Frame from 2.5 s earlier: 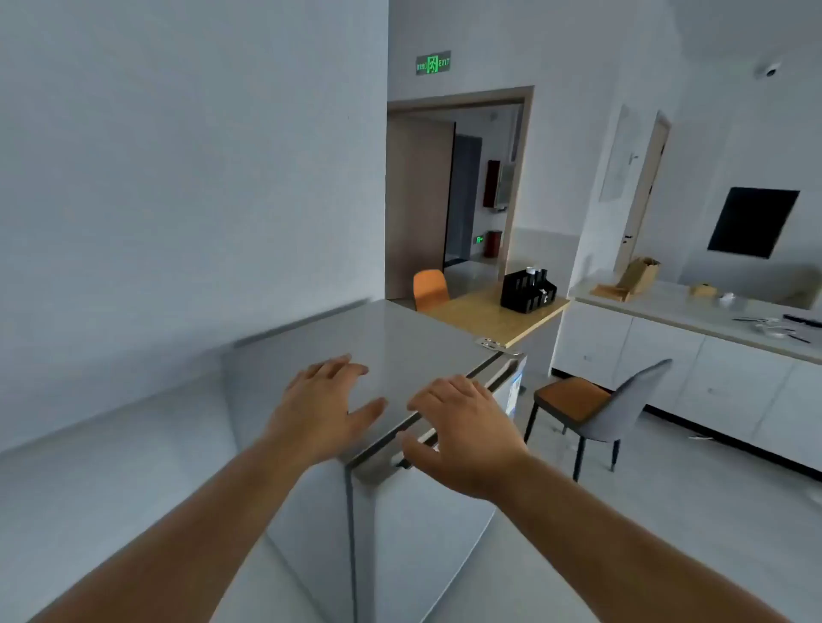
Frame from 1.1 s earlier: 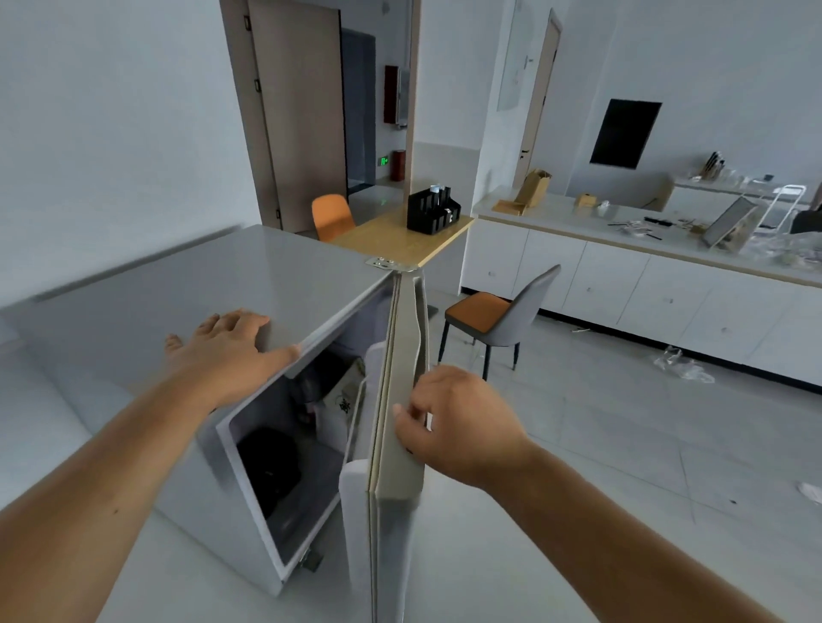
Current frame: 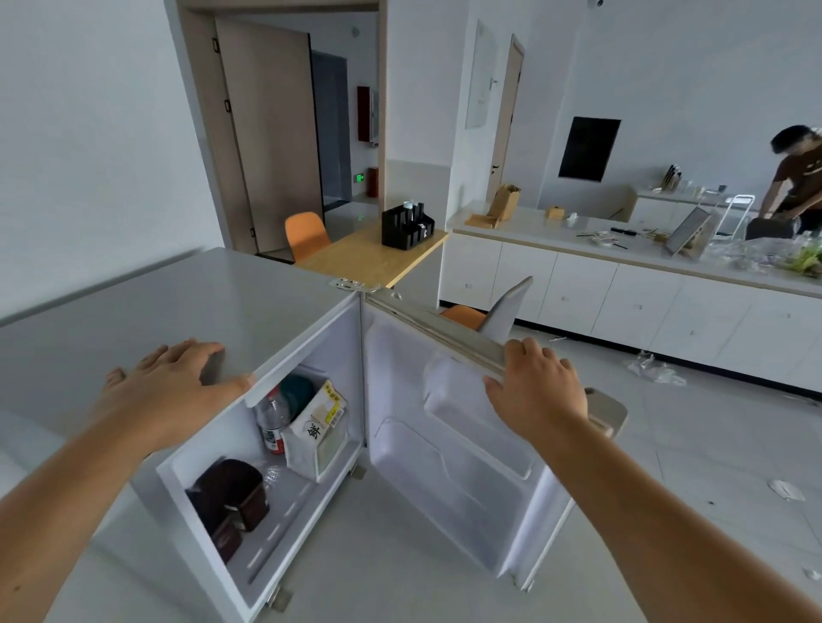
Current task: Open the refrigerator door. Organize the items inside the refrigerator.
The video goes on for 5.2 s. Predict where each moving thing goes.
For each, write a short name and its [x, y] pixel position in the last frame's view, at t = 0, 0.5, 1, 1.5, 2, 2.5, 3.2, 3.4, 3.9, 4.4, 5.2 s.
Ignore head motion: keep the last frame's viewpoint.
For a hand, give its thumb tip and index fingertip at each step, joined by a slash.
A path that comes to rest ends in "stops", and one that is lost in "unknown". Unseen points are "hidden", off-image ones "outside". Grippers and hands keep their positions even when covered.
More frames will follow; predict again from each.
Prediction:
mini refrigerator door: [469, 437] [493, 416] [494, 398] [499, 396] [490, 390] [439, 389] stops
clear plastic cup: [271, 478] [271, 478] [271, 478] [271, 478] [271, 478] [275, 475] [280, 471] [281, 469] [296, 513] [260, 528] hidden
left hand: [247, 369]/[216, 339] [249, 372]/[235, 343] [245, 373]/[229, 352] [244, 373]/[229, 351] [253, 376]/[244, 361] [309, 456]/[298, 453] [266, 469]/[260, 454] [268, 467]/[265, 452] [308, 535]/[294, 512] [271, 541]/[267, 521] [266, 414]/[256, 396]
right hand: [487, 373]/[509, 357] [510, 352]/[526, 335] [513, 341]/[526, 324] [512, 343]/[527, 321] [516, 345]/[531, 316] [438, 360]/[440, 340] [270, 481]/[264, 466] [278, 472]/[276, 465] [300, 519]/[289, 511] [277, 527]/[269, 530] [277, 403]/[273, 389]

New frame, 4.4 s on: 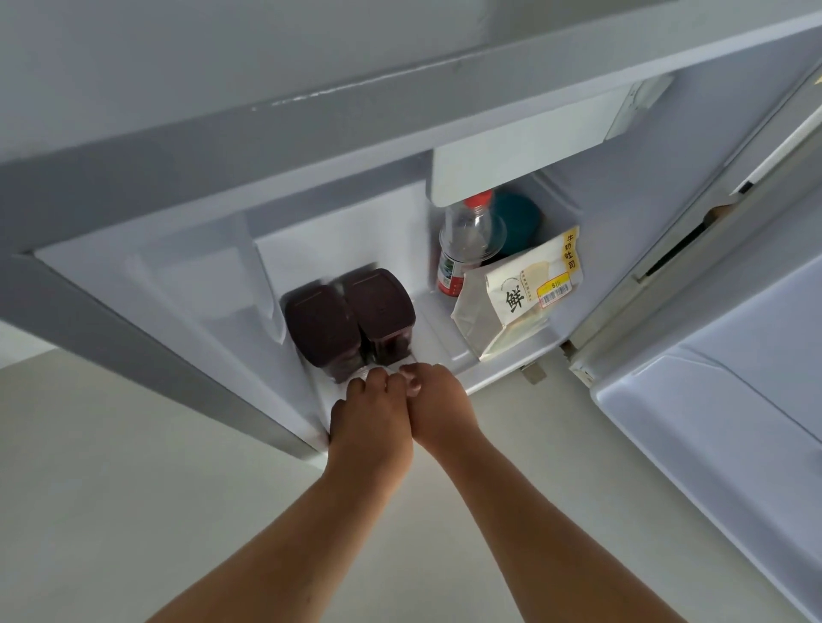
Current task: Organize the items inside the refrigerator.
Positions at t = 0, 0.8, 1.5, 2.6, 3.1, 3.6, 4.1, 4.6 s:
clear water bottle with red cap: [464, 244] [464, 244] [464, 244] [464, 244] [464, 244] [464, 244] [454, 237] [417, 244]
clear plastic cup: [389, 376] hidden hidden hidden hidden hidden hidden [427, 389]
clear plastic cup: [473, 236] [468, 219] [405, 368] [389, 368] [397, 406] stops
left hand: [395, 404]/[400, 375] [456, 234]/[453, 194] [448, 385]/[399, 337] [417, 392]/[405, 356] [513, 293]/[490, 257] [494, 286]/[484, 272] [465, 261]/[421, 220] [425, 251]/[407, 222]
right hand: [408, 388]/[399, 382] [480, 224]/[484, 196] [391, 402]/[419, 347] [400, 405]/[396, 367] [538, 290]/[540, 241] [543, 261]/[528, 224] [438, 221]/[453, 210] [404, 238]/[414, 220]

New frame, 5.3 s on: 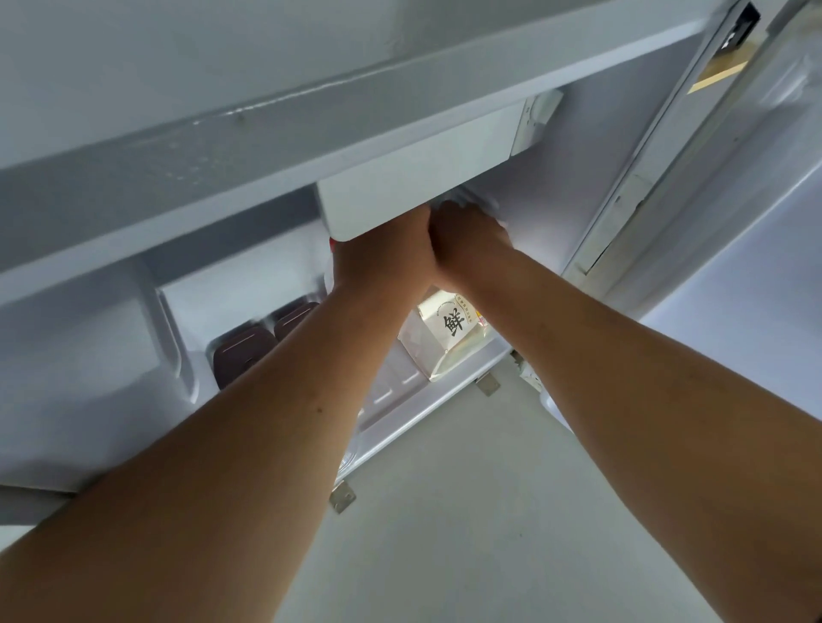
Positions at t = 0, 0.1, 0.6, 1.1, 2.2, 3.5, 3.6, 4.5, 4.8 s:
clear water bottle with red cap: [334, 251] [334, 251] [359, 287] [347, 286] stops
jar with teal lid: [411, 258] [407, 260] [384, 270] [389, 276] [389, 276] [389, 276] [389, 276] [386, 288] [390, 291]
white food bag with yellow label: [447, 326] [447, 326] [447, 326] [447, 326] [450, 273] [436, 296] [455, 278] stops
left hand: [402, 228]/[412, 239] [399, 226]/[408, 230] [372, 255]/[334, 243] [392, 312]/[373, 307] [470, 316]/[458, 310] [394, 332]/[395, 320] [371, 326]/[362, 315] [376, 297]/[322, 267] [372, 299]/[320, 271]
right hand: [441, 249]/[436, 235] [437, 241]/[433, 230] [386, 296]/[385, 242] [449, 263]/[430, 247] [476, 252]/[466, 232] [434, 250]/[423, 231] [418, 252]/[409, 236] [388, 297]/[377, 242] [396, 300]/[375, 242]

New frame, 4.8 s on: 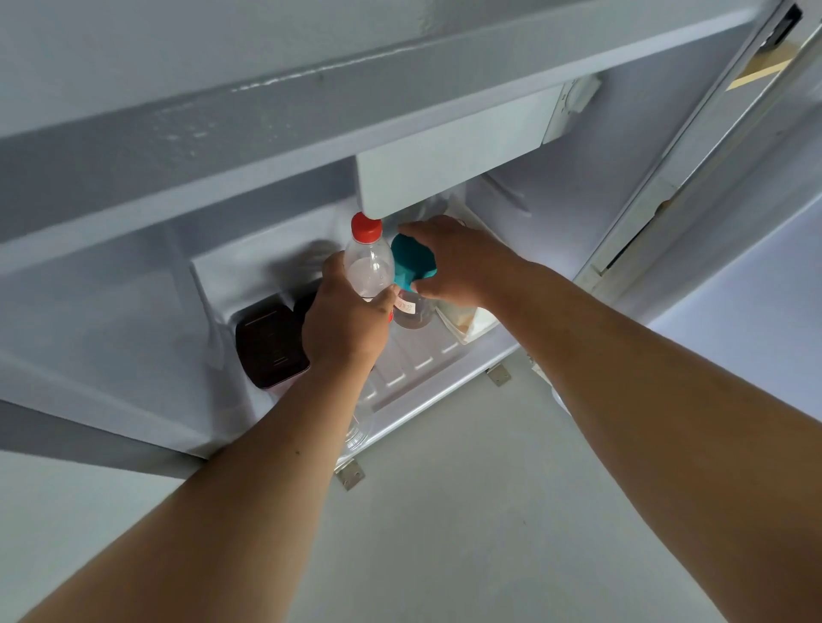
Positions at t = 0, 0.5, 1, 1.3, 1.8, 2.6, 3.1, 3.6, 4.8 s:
clear water bottle with red cap: [370, 267] [393, 284] [391, 290] [395, 294] [401, 312] [408, 335] [398, 344] stops
clear plastic cup: [355, 434] hidden hidden hidden hidden hidden hidden [319, 440] [366, 462]
left hand: [393, 282]/[343, 253] [415, 300]/[369, 271] [409, 313]/[368, 272] [389, 364]/[382, 362] [372, 381]/[372, 358] [386, 371]/[374, 343] [392, 420]/[373, 394] [377, 479]/[341, 422] [382, 458]/[349, 402]
right hand: [416, 285]/[398, 227] [408, 276]/[394, 227] [378, 297]/[388, 256] [381, 289]/[392, 257] [386, 309]/[399, 256] [394, 340]/[404, 295] [379, 360]/[396, 297] [360, 429]/[381, 412] [361, 441]/[380, 434]

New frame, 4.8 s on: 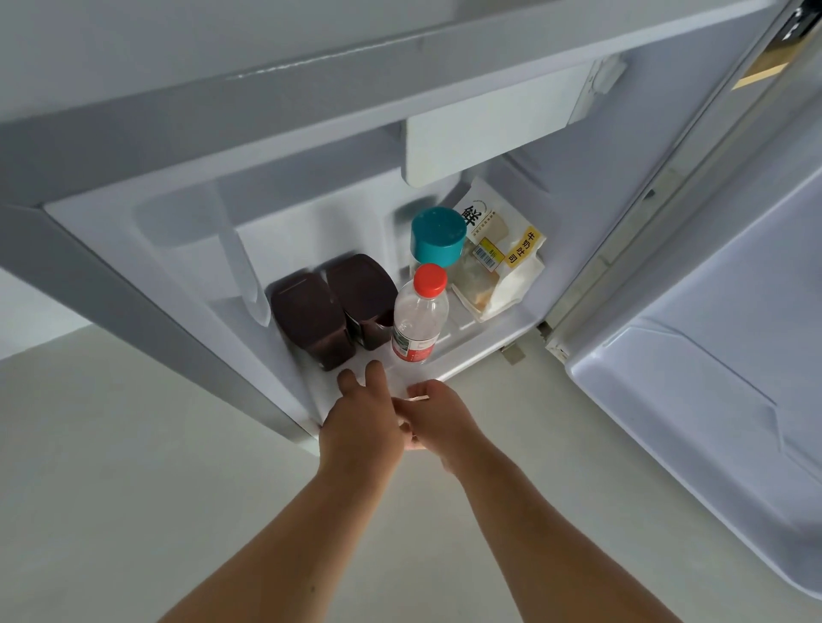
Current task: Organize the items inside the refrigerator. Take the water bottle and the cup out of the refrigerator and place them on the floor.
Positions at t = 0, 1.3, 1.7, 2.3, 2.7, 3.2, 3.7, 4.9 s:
clear water bottle with red cap: [420, 315] [419, 318] [403, 315] [458, 329] [480, 351] [463, 373] [525, 467] [368, 581]
clear plastic cup: [399, 409] [389, 396] [386, 392] [391, 389] [414, 353] [439, 307] [547, 381] [369, 482]
clear plastic cup: [534, 597] [534, 597] [534, 597] [534, 597] [534, 597] [534, 597] [534, 597] [440, 568]
left hand: [402, 423]/[373, 370] [376, 370]/[370, 373] [372, 367]/[366, 370] [393, 373]/[379, 366] [409, 336]/[421, 334] [503, 370]/[457, 328] [575, 459]/[526, 420] [390, 588]/[373, 521]
right hand: [384, 406]/[400, 402] [395, 359]/[432, 304] [380, 360]/[403, 295] [424, 363]/[445, 312] [452, 388]/[466, 345] [439, 417]/[464, 372] [567, 539]/[602, 514] [411, 556]/[459, 503]

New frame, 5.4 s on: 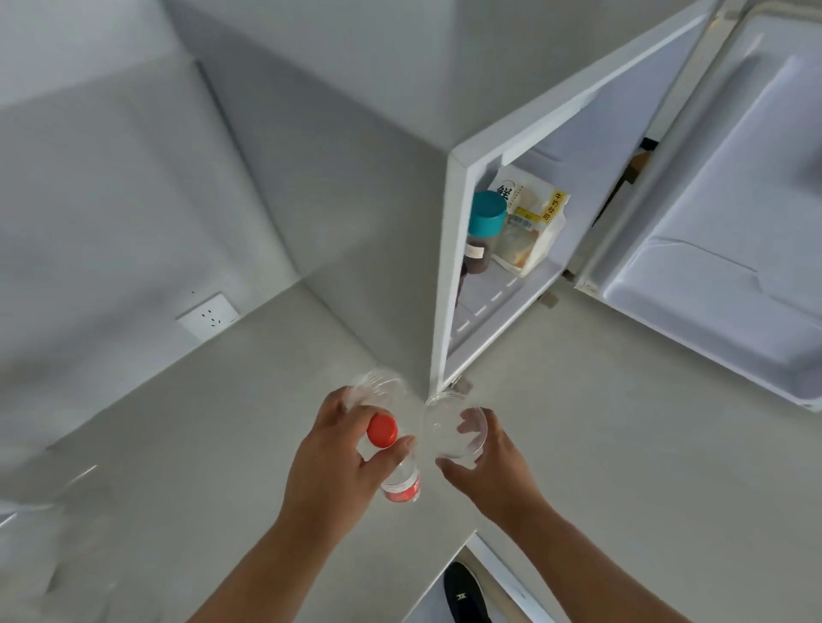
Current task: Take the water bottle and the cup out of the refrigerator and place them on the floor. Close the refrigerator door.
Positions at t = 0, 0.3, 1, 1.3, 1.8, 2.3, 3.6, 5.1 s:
mini refrigerator door: [719, 218] [719, 218] [719, 218] [719, 218] [719, 218] [719, 218] [719, 218] [720, 287]
clear water bottle with red cap: [392, 460] [350, 417] [353, 379] [357, 380] [358, 383] [358, 383] [358, 383] hidden
clear plastic cup: [379, 394] [324, 360] [332, 325] [337, 326] [300, 328] [316, 401] [253, 436] hidden
clear plastic cup: [456, 429] [406, 410] [399, 407] [399, 411] [397, 414] [402, 418] [402, 418] hidden
left hand: [409, 441]/[387, 424] [359, 401]/[339, 392] [367, 362]/[346, 348] [374, 368]/[352, 343] [299, 332]/[318, 327] [325, 401]/[294, 369] [353, 192]/[321, 120] [606, 58]/[580, 15]
right hand: [438, 462]/[461, 420] [393, 440]/[421, 401] [387, 431]/[423, 406] [385, 439]/[422, 411] [384, 444]/[423, 414] [394, 456]/[434, 419] [522, 300]/[566, 244] outside

